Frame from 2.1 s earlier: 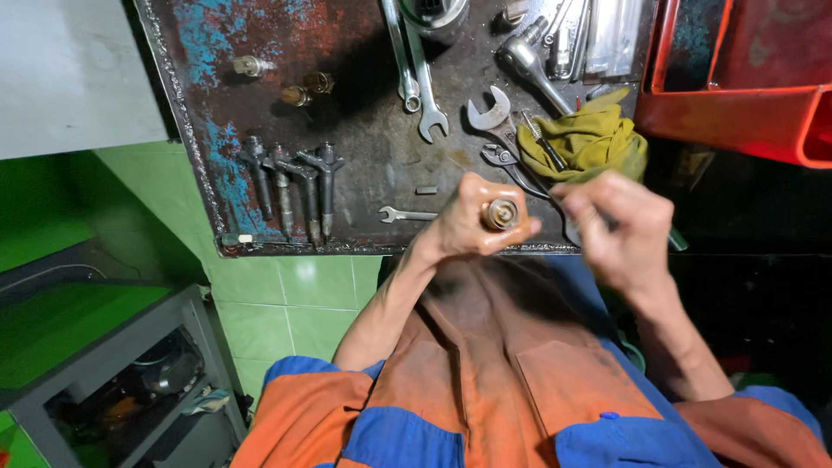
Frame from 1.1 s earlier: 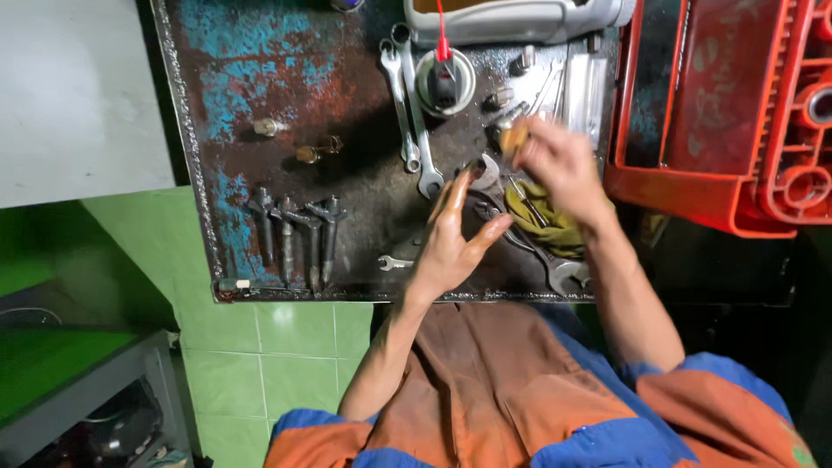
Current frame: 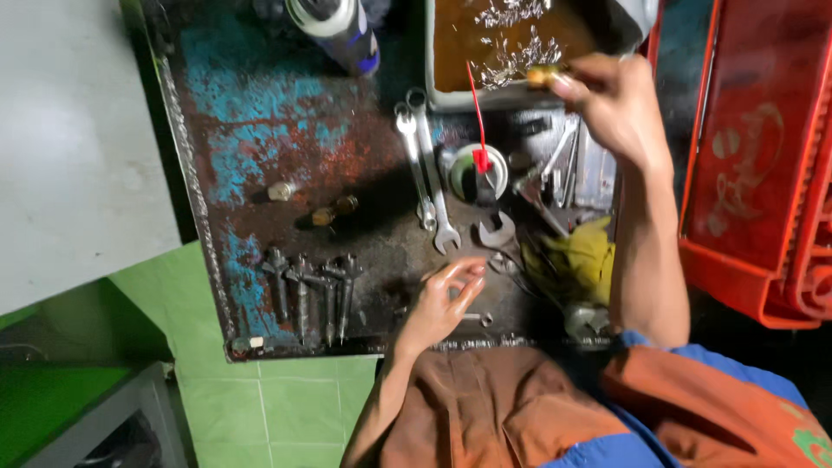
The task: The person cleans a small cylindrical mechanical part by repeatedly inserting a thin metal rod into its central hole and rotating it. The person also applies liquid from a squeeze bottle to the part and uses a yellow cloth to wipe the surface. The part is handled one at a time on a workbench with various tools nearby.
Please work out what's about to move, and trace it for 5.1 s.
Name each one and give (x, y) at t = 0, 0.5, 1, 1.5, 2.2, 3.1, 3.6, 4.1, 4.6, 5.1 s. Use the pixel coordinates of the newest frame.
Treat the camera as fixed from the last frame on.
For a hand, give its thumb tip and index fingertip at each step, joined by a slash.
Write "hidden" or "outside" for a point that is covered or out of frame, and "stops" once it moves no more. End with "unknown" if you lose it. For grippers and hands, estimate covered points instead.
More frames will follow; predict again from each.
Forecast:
brass cylindrical injector part: (546, 77) (518, 287) (519, 308) (497, 291) (448, 288) (431, 273) (438, 279) (450, 278) (450, 272) (447, 271)
thin metal pick with black handle: (542, 258) (542, 258) (542, 258) (542, 258) (546, 258) (466, 302) (452, 300) (462, 306) (472, 305) (467, 298)
left hand: (480, 284)/(483, 265) (505, 261)/(514, 276) (559, 304)/(541, 301) (527, 305)/(507, 298) (454, 296)/(456, 283) (434, 287)/(440, 274) (448, 288)/(448, 279) (457, 279)/(453, 264) (456, 279)/(455, 261) (444, 272)/(449, 256)
right hand: (549, 83)/(560, 104) (521, 292)/(522, 283) (536, 291)/(521, 304) (507, 284)/(507, 305) (544, 267)/(549, 254) (467, 315)/(455, 292) (465, 322)/(452, 303) (463, 318)/(454, 299) (470, 310)/(462, 299) (468, 304)/(461, 294)

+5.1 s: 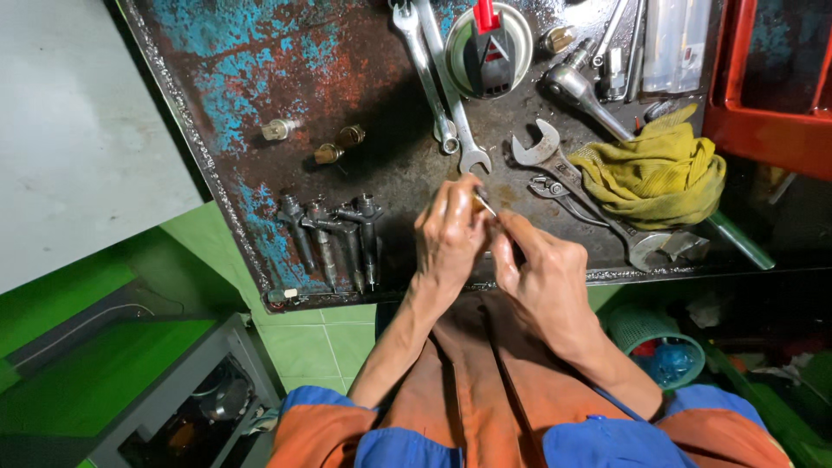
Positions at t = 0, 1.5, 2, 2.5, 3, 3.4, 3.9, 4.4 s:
brass cylindrical injector part: (478, 199) (480, 215) (479, 223) (473, 207) (472, 217) (474, 223) (474, 238) (497, 244)
thin metal pick with black handle: (502, 229) (504, 245) (509, 254) (501, 240) (496, 239) (498, 249) hidden hidden
left hand: (475, 201)/(477, 180) (456, 204)/(485, 207) (454, 221)/(484, 209) (472, 205)/(479, 188) (450, 209)/(472, 203) (456, 218)/(477, 207) (457, 203)/(477, 207) (481, 230)/(486, 212)
right hand: (505, 236)/(496, 225) (508, 254)/(495, 242) (507, 261)/(496, 258) (515, 253)/(505, 246) (501, 243)/(491, 243) (503, 258)/(495, 259) (497, 242)/(510, 203) (486, 248)/(501, 234)

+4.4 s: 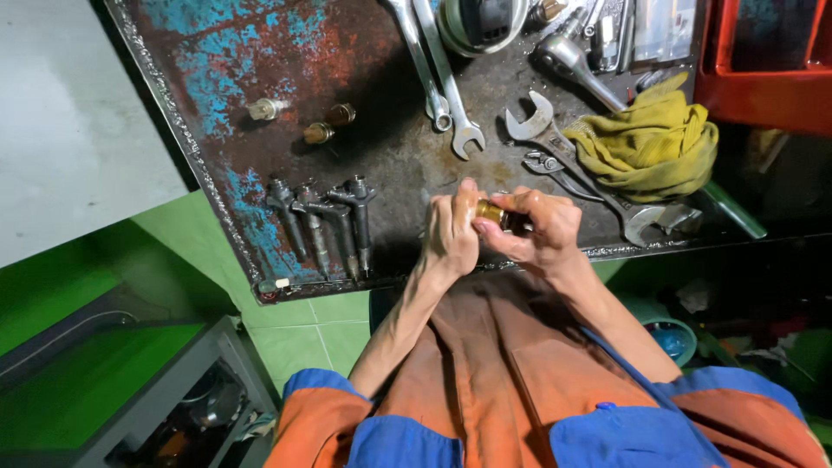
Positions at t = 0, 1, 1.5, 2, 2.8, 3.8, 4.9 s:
brass cylindrical injector part: (494, 214) (485, 210) (474, 198) (483, 203) (474, 195) (492, 195) (486, 200)
thin metal pick with black handle: hidden hidden (537, 216) (523, 246) (503, 228) (512, 232) (511, 239)
left hand: (477, 202)/(481, 184) (468, 185)/(492, 189) (456, 194)/(491, 181) (464, 208)/(497, 187) (461, 200)/(484, 184) (489, 204)/(502, 180) (476, 210)/(505, 192)
right hand: (483, 217)/(498, 203) (473, 228)/(490, 200) (538, 198)/(538, 192) (511, 245)/(500, 234) (499, 232)/(495, 235) (511, 236)/(510, 233) (505, 240)/(500, 242)

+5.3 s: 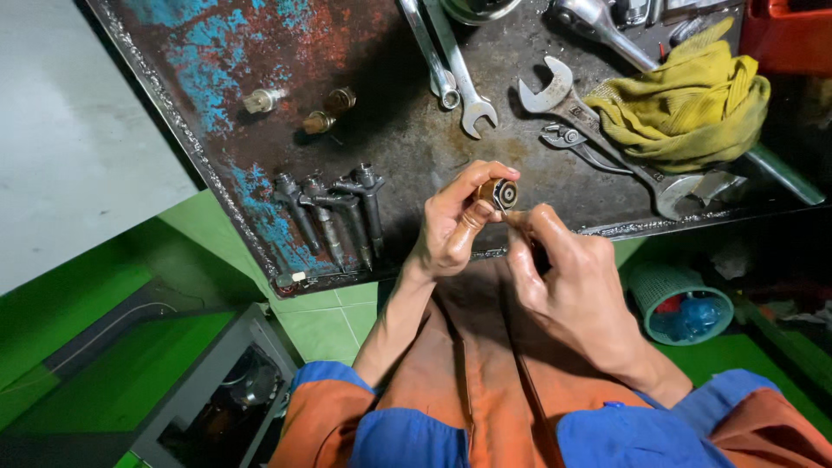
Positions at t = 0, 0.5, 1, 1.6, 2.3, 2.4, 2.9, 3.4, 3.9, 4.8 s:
brass cylindrical injector part: (498, 194) (494, 192) (486, 184) (479, 185) (484, 185) (481, 183) (442, 188) (490, 235) (501, 240) (508, 230)
thin metal pick with black handle: (523, 234) (521, 241) (516, 229) (525, 223) (525, 214) (526, 208) (540, 208) (553, 208) (564, 208) (564, 208)
small flat grey scraper piece: (716, 186) (716, 186) (716, 186) (716, 186) (716, 186) (716, 186) (716, 186) (716, 186) (716, 186) (664, 203)
left hand: (484, 205)/(510, 180) (487, 206)/(509, 173) (486, 200)/(489, 164) (490, 197)/(478, 160) (477, 195)/(498, 187) (471, 199)/(492, 183) (440, 196)/(449, 171) (462, 206)/(481, 203) (482, 228)/(498, 217) (522, 254)/(523, 217)
right hand: (516, 242)/(510, 236) (515, 242)/(510, 237) (510, 229)/(507, 229) (512, 222)/(505, 217) (521, 208)/(514, 208) (529, 197)/(520, 196) (563, 190)/(567, 170) (488, 258)/(490, 222) (489, 265)/(496, 230) (658, 202)/(674, 197)

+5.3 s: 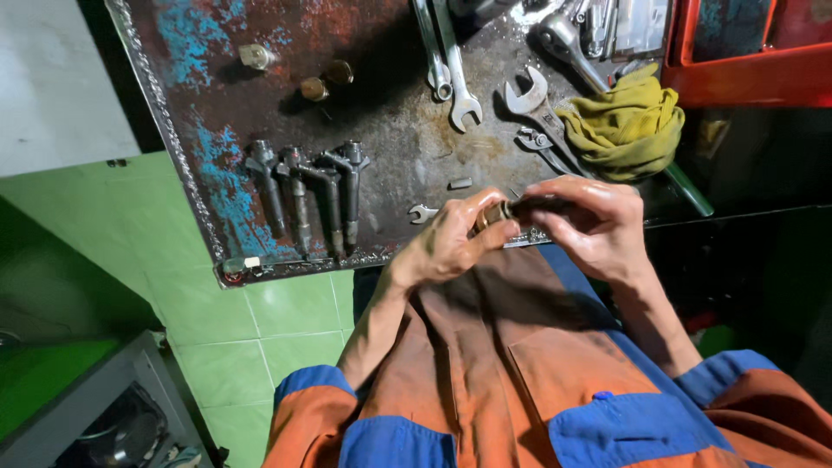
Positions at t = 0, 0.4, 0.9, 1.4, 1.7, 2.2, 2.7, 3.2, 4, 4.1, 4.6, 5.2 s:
brass cylindrical injector part: (493, 216) (490, 221) (505, 220) (511, 217) (512, 226) (520, 230) (480, 208) (510, 188) (505, 193) (502, 194) (494, 199) (504, 185)
small flat grey scraper piece: (536, 205) (530, 208) (552, 202) (559, 193) (554, 230) (567, 212) (542, 206) (557, 182) (557, 171) (551, 178) (530, 174) (561, 171)
left hand: (514, 232)/(510, 219) (518, 234)/(487, 228) (529, 242)/(492, 235) (536, 254)/(490, 241) (538, 266)/(501, 246) (550, 276)/(493, 246) (517, 233)/(496, 231) (537, 182)/(503, 194) (528, 209)/(483, 210) (528, 210)/(483, 212) (525, 208)/(497, 209) (527, 193)/(492, 195)
right hand: (528, 215)/(532, 203) (527, 209)/(517, 205) (536, 205)/(534, 208) (537, 206)/(533, 207) (556, 209)/(540, 219) (564, 204)/(543, 215) (542, 199)/(522, 202) (557, 169)/(537, 178) (557, 164)/(531, 174) (554, 167)/(527, 180) (533, 169)/(514, 167) (568, 145)/(535, 161)

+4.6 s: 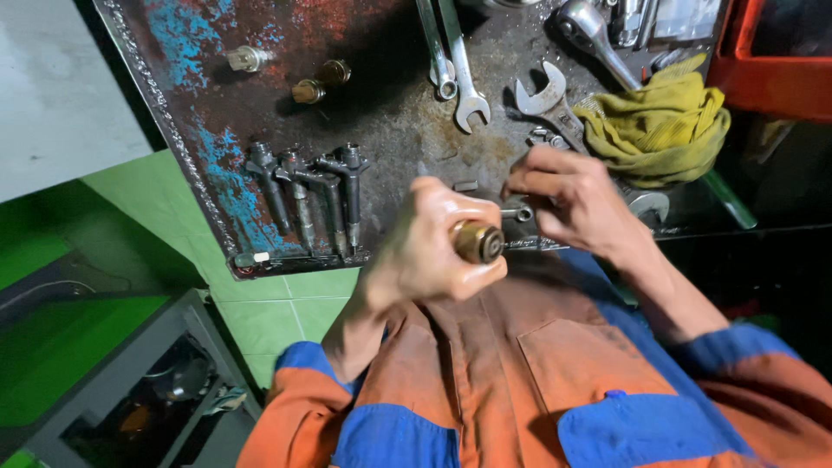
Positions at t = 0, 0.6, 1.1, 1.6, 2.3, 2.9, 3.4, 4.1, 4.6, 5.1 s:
brass cylindrical injector part: (477, 242) (487, 230) (453, 253) (478, 245) (490, 243) (462, 246) (487, 240) (496, 233) (497, 210) (502, 231)
small flat grey scraper piece: (526, 203) (547, 224) (526, 204) (552, 237) (538, 251) (578, 184) (542, 257) (534, 238) (579, 199) (559, 242)
left hand: (509, 255)/(479, 253) (511, 239)/(473, 240) (487, 257)/(458, 256) (513, 256)/(478, 244) (512, 260)/(477, 247) (502, 217)/(478, 234) (532, 232)/(479, 237) (506, 237)/(477, 237) (526, 202)/(515, 187) (533, 248)/(519, 206)
right hand: (531, 197)/(509, 194) (558, 194)/(518, 211) (522, 191)/(511, 188) (535, 223)/(522, 223) (538, 239)/(510, 239) (555, 178)/(549, 177) (552, 224)/(510, 233) (551, 232)/(520, 209) (556, 181)/(554, 180) (574, 216)/(526, 219)

